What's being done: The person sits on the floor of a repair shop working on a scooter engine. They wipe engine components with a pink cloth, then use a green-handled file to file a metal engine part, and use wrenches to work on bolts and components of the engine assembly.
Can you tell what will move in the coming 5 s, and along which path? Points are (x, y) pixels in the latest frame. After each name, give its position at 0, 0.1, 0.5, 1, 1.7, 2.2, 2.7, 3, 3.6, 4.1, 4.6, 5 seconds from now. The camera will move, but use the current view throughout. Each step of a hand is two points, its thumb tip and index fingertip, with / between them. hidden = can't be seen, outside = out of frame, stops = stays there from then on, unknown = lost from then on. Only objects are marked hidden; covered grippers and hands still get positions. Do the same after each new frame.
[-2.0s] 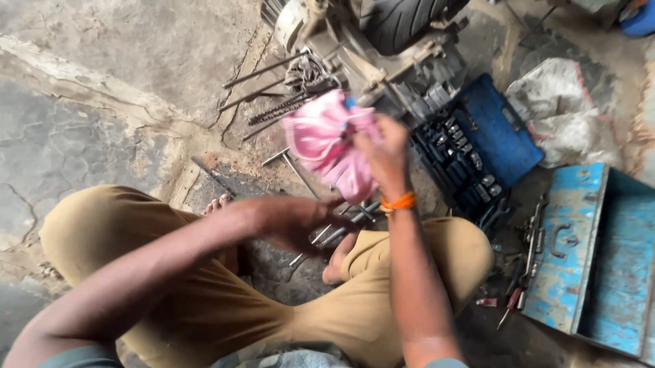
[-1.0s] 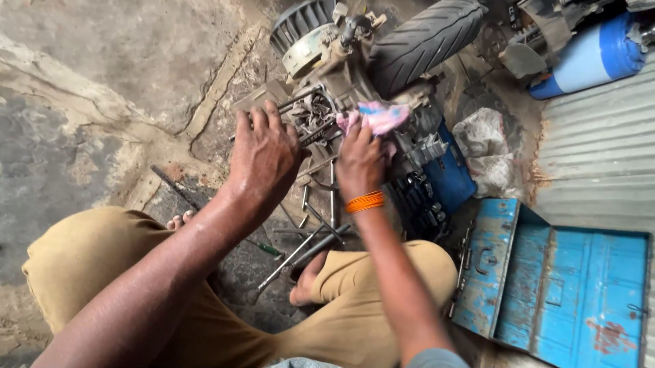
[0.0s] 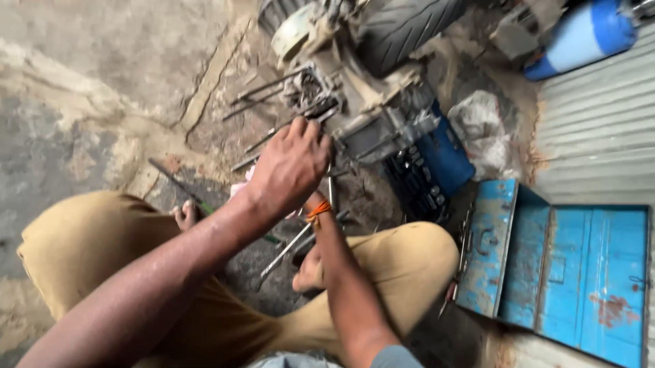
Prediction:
pink cloth: (248, 186) (266, 240) (251, 152) (273, 131) (269, 226) (354, 178) (297, 213) (368, 171) (384, 170) (363, 190) (372, 181) (362, 212)
left hand: (308, 156)/(312, 134) (307, 163)/(307, 150) (273, 196)/(264, 186) (280, 200)/(275, 190) (332, 166)/(324, 141) (388, 208)/(372, 170) (296, 175)/(297, 149) (387, 277)/(378, 188) (392, 233)/(368, 151) (390, 246)/(383, 200) (305, 90)/(316, 77) (290, 71)/(293, 63)
right hand: (278, 168)/(280, 151) (291, 169)/(294, 160) (276, 148)/(278, 144) (276, 140)/(299, 124) (302, 170)/(299, 164) (377, 201)/(348, 182) (347, 249)/(342, 203) (378, 178)/(381, 153) (419, 171)/(396, 152) (393, 166)/(372, 163) (384, 164)/(385, 162) (314, 197)/(323, 191)

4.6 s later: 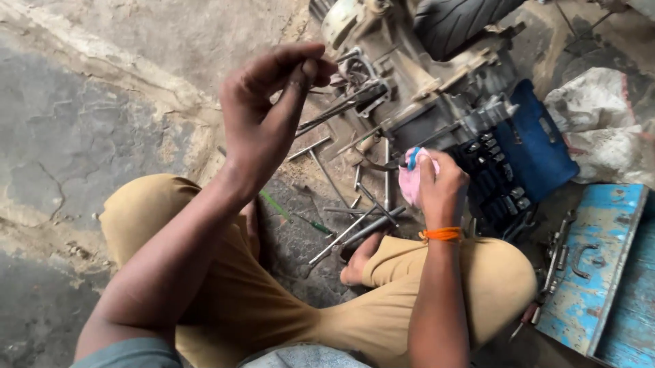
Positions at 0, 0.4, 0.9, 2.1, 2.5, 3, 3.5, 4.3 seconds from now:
pink cloth: (414, 176) (411, 211) (391, 224) stops
long thin file blade with green end: (260, 191) (260, 191) (260, 191) (276, 174) (405, 167) (462, 172) (473, 170) (479, 172)
left hand: (311, 64)/(321, 50) (291, 43)/(296, 36) (252, 28)/(251, 17) (263, 32)/(255, 10) (280, 51)/(274, 36) (311, 92)/(307, 92) (355, 104)/(358, 92) (350, 94)/(346, 82)
right hand: (425, 156)/(430, 155) (357, 190)/(367, 185) (285, 218)/(292, 211) (279, 176)/(281, 171) (375, 143)/(368, 138) (401, 132)/(405, 116) (419, 144)/(428, 133) (419, 146)/(427, 139)

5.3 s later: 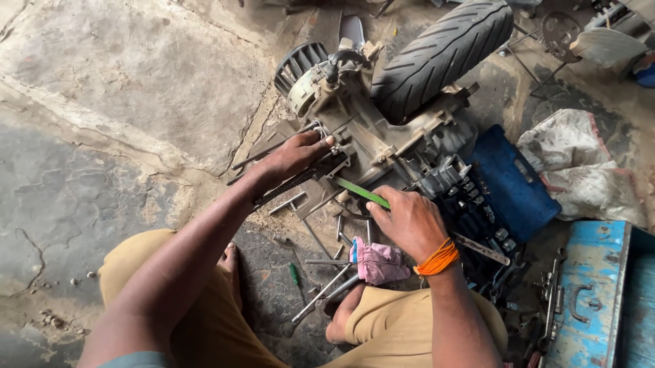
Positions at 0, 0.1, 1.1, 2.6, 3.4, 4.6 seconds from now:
long thin file blade with green end: (422, 220) (423, 221) (412, 215) (387, 168) (389, 158) (391, 158)
left hand: (329, 140)/(326, 140) (323, 141)/(323, 139) (334, 157)/(325, 135) (268, 134)/(253, 159) (263, 135)/(253, 149) (265, 141)/(260, 155)
right hand: (370, 202)/(377, 197) (371, 202)/(379, 199) (368, 195)/(371, 185) (348, 138)/(345, 121) (339, 124)/(337, 109) (346, 120)/(343, 102)

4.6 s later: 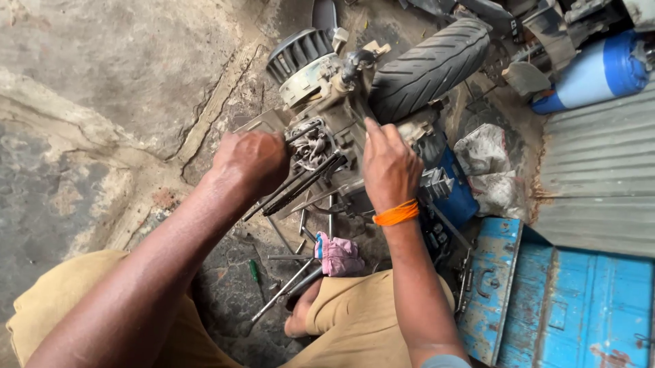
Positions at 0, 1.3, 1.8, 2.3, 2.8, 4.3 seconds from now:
left hand: (273, 147)/(263, 161) (267, 150)/(255, 151) (264, 156)/(256, 143) (271, 151)/(256, 155) (274, 150)/(261, 152) (272, 153)/(258, 144)
right hand: (369, 136)/(368, 117) (369, 137)/(365, 117) (364, 138)/(361, 117) (358, 142)/(359, 124) (356, 138)/(353, 123) (354, 136)/(353, 123)

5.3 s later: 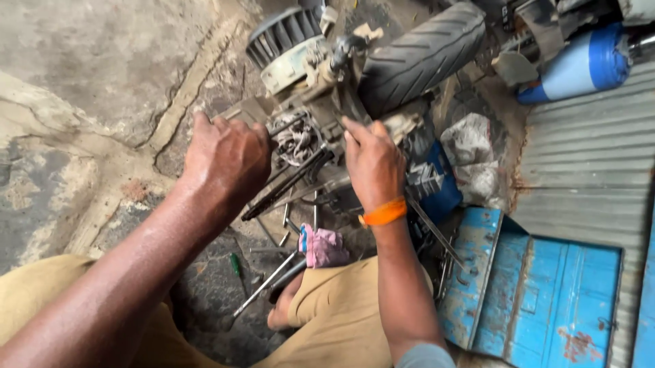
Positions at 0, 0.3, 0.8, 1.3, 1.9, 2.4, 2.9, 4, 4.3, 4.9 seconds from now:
long thin file blade with green end: (399, 189) (398, 194) (397, 193) (375, 185) (380, 182) (381, 193) (381, 194) (386, 187) (385, 183) (391, 192)
left hand: (258, 147)/(245, 135) (258, 151)/(242, 134) (260, 148)/(240, 145) (260, 148)/(242, 144) (262, 150)/(242, 147) (261, 159)/(242, 148) (254, 164)/(240, 137) (253, 164)/(239, 139) (256, 161)/(243, 132) (247, 158)/(242, 129)
right hand: (346, 136)/(346, 120) (347, 137)/(347, 122) (345, 136)/(344, 121) (329, 134)/(329, 116) (331, 136)/(330, 119) (326, 135)/(325, 123) (331, 131)/(333, 115) (333, 133)/(334, 120) (331, 132)/(333, 119) (334, 126)/(335, 115)

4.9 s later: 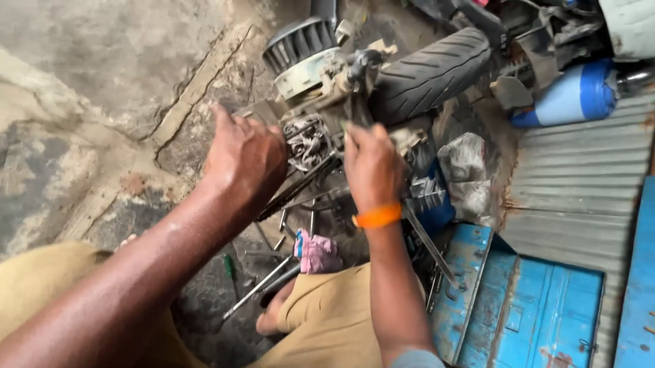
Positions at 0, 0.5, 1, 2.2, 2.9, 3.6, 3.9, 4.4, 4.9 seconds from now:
long thin file blade with green end: (398, 199) (404, 202) (407, 201) (397, 199) (396, 199) (400, 202) (400, 202) (404, 184) (419, 220)
right hand: (346, 130)/(348, 119) (347, 134)/(349, 122) (351, 133)/(354, 122) (342, 135)/(344, 125) (340, 139)/(343, 127) (338, 141)/(342, 128) (340, 139)/(342, 128) (385, 141)/(389, 123) (404, 177)/(409, 171)

